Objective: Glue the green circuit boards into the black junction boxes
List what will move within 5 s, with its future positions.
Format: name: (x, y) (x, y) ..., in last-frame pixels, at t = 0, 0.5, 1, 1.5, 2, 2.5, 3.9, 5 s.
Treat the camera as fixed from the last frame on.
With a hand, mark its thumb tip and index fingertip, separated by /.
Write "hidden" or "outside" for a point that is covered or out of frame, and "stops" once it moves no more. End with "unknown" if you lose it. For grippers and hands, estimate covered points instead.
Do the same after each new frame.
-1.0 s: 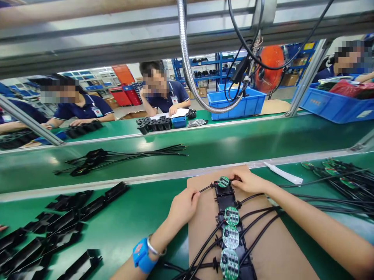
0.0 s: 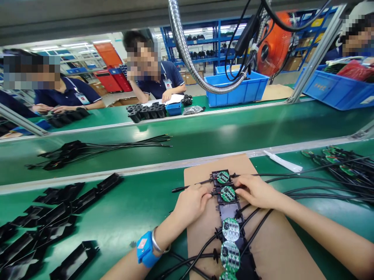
round green circuit board with black cables: (231, 229) (233, 241) (234, 217) (229, 216) stops
round green circuit board with black cables: (230, 254) (230, 254) (230, 254) (242, 268) outside (241, 245) (235, 240) (235, 240)
round green circuit board with black cables: (228, 275) (228, 275) (228, 275) (228, 275) (228, 275) (228, 275) outside outside
white glue tube: (285, 163) (285, 163) (285, 163) (285, 163) (285, 163) (285, 163) (283, 160) (259, 183)
left hand: (208, 193)/(207, 198) (221, 249)/(220, 239) (217, 211)/(217, 212) (214, 219)/(215, 210) (231, 279)/(232, 279) (218, 230)/(215, 235) (230, 268)/(219, 264) (259, 197)/(245, 200)
right hand: (239, 188)/(238, 188) (236, 246)/(240, 239) (244, 214)/(248, 214) (237, 274)/(244, 259) outside (250, 238)/(255, 240) (280, 170)/(277, 172) (250, 188)/(249, 194)

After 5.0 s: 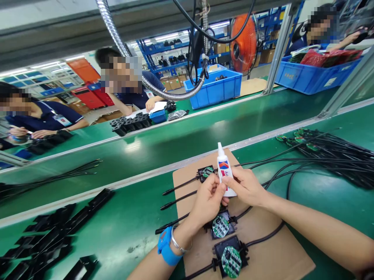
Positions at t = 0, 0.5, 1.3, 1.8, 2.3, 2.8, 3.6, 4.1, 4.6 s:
white glue tube: (225, 172) (211, 183) (190, 153) (189, 154) (193, 154) (193, 153) (191, 164) (196, 170) (198, 166)
left hand: (228, 183)/(222, 189) (215, 188)/(212, 199) (208, 197)/(210, 182) (209, 198)/(210, 182) (208, 198)/(210, 182) (208, 198)/(210, 182) (207, 206)/(211, 195) stops
right hand: (223, 178)/(226, 183) (224, 193)/(212, 180) (183, 144)/(192, 153) (182, 147)/(193, 156) (186, 146)/(198, 155) (185, 145)/(197, 153) (189, 160)/(199, 170) (194, 168)/(202, 178) (196, 163)/(203, 172)

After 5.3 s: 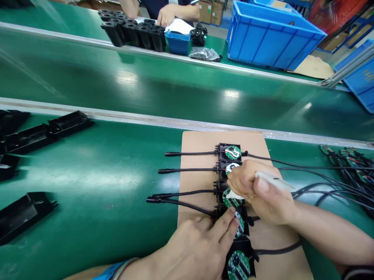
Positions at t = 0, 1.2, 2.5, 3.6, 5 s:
white glue tube: (263, 185) (268, 190) (285, 240) (270, 242) outside
left hand: (226, 252)/(237, 221) (216, 248)/(234, 220) (220, 275)/(233, 246) outside outside
right hand: (260, 183)/(255, 197) (264, 185)/(262, 198) (282, 238)/(281, 247) (257, 236)/(260, 245) outside

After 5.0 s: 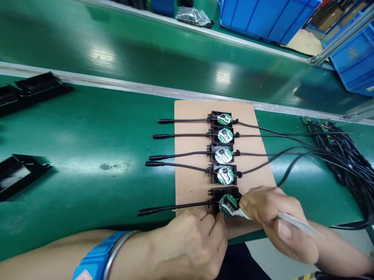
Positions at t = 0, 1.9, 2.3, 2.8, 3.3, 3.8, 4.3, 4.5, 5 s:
round green circuit board with black cables: (228, 205) hidden hidden (247, 218) (231, 207) (234, 206) (225, 199) stops
white glue tube: (279, 219) hidden (246, 216) (275, 101) (289, 117) stops

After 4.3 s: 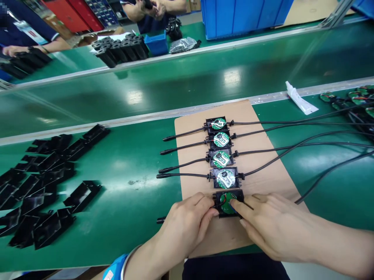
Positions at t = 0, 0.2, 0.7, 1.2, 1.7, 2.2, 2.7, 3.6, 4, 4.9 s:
left hand: (214, 206)/(214, 211) (214, 207)/(216, 210) (209, 213)/(215, 205) (223, 220)/(235, 214) (222, 218)/(235, 214) (222, 219)/(237, 212) (223, 223)/(241, 204) (230, 218)/(241, 203) (230, 220)/(241, 202) (211, 205)/(216, 205)
right hand: (248, 221)/(238, 212) (248, 222)/(233, 209) (250, 225)/(232, 211) (255, 221)/(250, 217) (258, 208)/(258, 219) (253, 208)/(254, 219) (253, 202)/(252, 213) (255, 207)/(258, 219) (254, 200)/(253, 209) (220, 223)/(218, 203)

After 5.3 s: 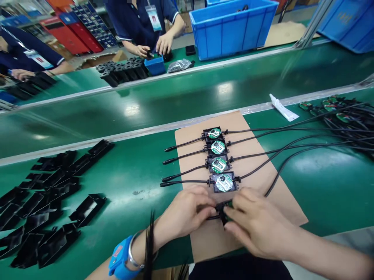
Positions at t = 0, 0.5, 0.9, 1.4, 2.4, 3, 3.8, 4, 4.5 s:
left hand: (212, 202)/(215, 202) (206, 185)/(206, 188) (214, 180)/(213, 182) (209, 182)/(212, 181) (205, 200)/(215, 182) (221, 190)/(226, 189) (218, 192)/(233, 180) (220, 193)/(231, 182) (220, 194)/(232, 181)
right hand: (230, 215)/(227, 208) (259, 189)/(245, 187) (250, 192)/(242, 196) (231, 189)/(225, 185) (230, 190)/(225, 187) (242, 186)/(241, 185) (244, 179)/(242, 187) (243, 177)/(241, 186) (243, 174)/(241, 184)

